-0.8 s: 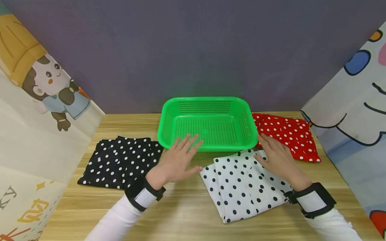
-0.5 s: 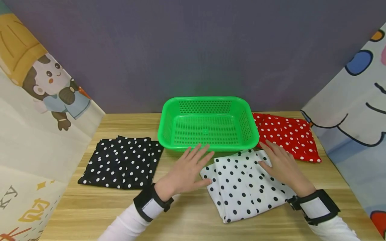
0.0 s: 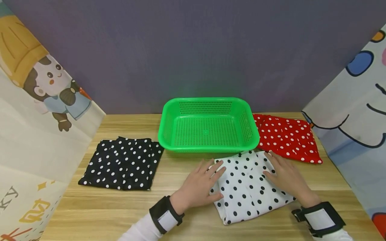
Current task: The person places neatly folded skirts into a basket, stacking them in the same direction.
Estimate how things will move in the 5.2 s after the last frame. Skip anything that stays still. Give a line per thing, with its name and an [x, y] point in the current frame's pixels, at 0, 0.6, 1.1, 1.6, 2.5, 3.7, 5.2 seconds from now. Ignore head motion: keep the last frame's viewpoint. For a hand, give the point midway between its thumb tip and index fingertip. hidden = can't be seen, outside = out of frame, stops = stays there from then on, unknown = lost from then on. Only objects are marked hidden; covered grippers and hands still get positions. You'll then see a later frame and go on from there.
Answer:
white skirt with black polka dots: [247, 185] [246, 186] [242, 186] [232, 185] [217, 186] [207, 185] [207, 185]
left hand: [226, 183] [231, 198] [225, 199] [214, 194] [194, 193] [181, 190] [175, 178]
right hand: [269, 165] [272, 177] [270, 178] [263, 181] [247, 186] [235, 187] [242, 175]

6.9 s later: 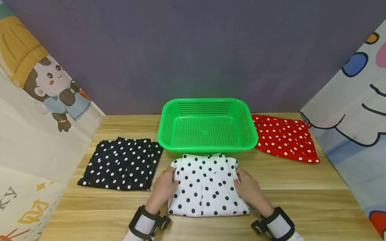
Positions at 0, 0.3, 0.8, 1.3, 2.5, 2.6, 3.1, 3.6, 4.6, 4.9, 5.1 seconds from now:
white skirt with black polka dots: [207, 185] [207, 186] [209, 187] [209, 185] [211, 158] [210, 154] [211, 141] [210, 128] [207, 119] stops
left hand: [177, 178] [177, 178] [177, 181] [176, 182] [179, 153] [178, 149] [180, 135] [179, 122] [179, 113] stops
right hand: [237, 178] [239, 180] [243, 182] [246, 181] [247, 154] [247, 151] [246, 137] [243, 121] [236, 109] [234, 112] [234, 114]

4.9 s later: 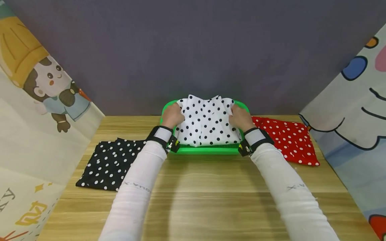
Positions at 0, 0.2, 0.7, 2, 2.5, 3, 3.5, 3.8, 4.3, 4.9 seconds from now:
white skirt with black polka dots: [207, 121] [207, 123] [206, 127] [206, 131] stops
left hand: [179, 116] [180, 116] [182, 119] [185, 120] [184, 123] [181, 125] [183, 125] [183, 129] [184, 145] [175, 166]
right hand: [235, 114] [234, 116] [232, 122] [226, 124] [227, 122] [227, 121] [229, 126] [230, 132] [232, 144] [233, 166]

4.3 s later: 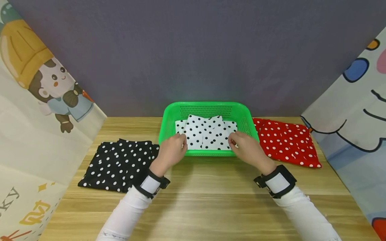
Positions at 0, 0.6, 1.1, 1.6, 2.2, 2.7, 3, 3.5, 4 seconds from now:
black skirt with white polka dots: [122, 166] [122, 166] [122, 166] [122, 166] [122, 166] [123, 167] [122, 168] [125, 177] [131, 185]
left hand: [185, 145] [176, 167] [163, 167] [148, 164] [127, 160] [117, 160] [118, 164] [120, 172] [126, 179]
right hand: [233, 145] [234, 167] [232, 176] [222, 181] [216, 186] [211, 188] [210, 189] [207, 190] [203, 191]

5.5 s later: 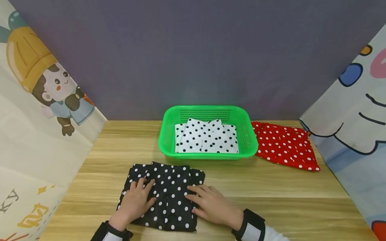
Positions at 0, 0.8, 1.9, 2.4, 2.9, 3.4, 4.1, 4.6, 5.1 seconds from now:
black skirt with white polka dots: [162, 196] [174, 197] [198, 194] [206, 193] stops
left hand: [155, 192] [161, 199] [183, 204] [192, 203] [190, 197] [184, 185] [179, 183] stops
right hand: [190, 205] [202, 204] [226, 198] [235, 196] [235, 193] [238, 182] [243, 181] stops

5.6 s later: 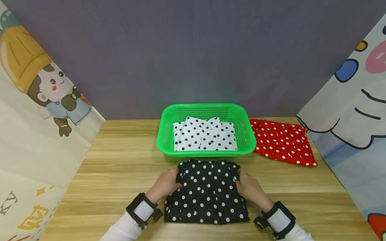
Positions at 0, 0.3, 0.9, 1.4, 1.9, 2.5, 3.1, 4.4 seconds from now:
black skirt with white polka dots: [207, 191] [207, 192] [208, 192] [209, 188] [211, 177] [210, 161] [209, 145] [209, 123]
left hand: [180, 181] [180, 183] [177, 186] [178, 183] [179, 171] [180, 155] [180, 137] [184, 113]
right hand: [241, 178] [242, 178] [244, 177] [248, 174] [248, 163] [245, 146] [243, 130] [241, 109]

